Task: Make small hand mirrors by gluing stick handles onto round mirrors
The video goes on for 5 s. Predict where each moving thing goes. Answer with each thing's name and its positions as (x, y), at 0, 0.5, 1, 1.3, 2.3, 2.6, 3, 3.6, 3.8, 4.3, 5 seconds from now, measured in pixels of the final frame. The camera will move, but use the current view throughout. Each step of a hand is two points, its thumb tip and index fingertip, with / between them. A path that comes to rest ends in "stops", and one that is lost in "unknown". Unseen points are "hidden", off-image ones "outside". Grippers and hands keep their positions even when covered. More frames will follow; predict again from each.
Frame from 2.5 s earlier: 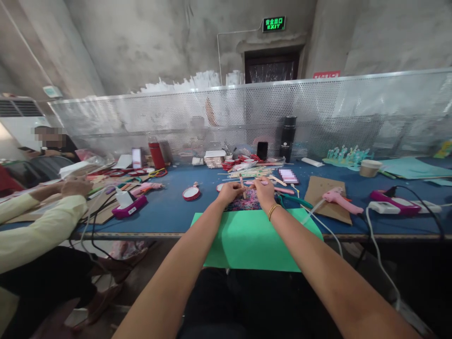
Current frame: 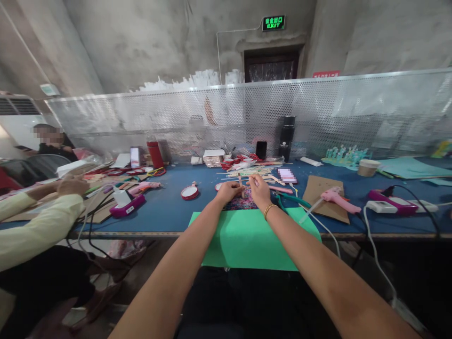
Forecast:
thin pink ribbon: (246, 185) (246, 184) (247, 180) (252, 177) (247, 179) (245, 182) stops
right hand: (250, 178)/(248, 179) (247, 185)/(247, 179) (245, 180)/(250, 175) (249, 177)/(255, 173) (253, 177)/(251, 178) (250, 181)/(250, 182) stops

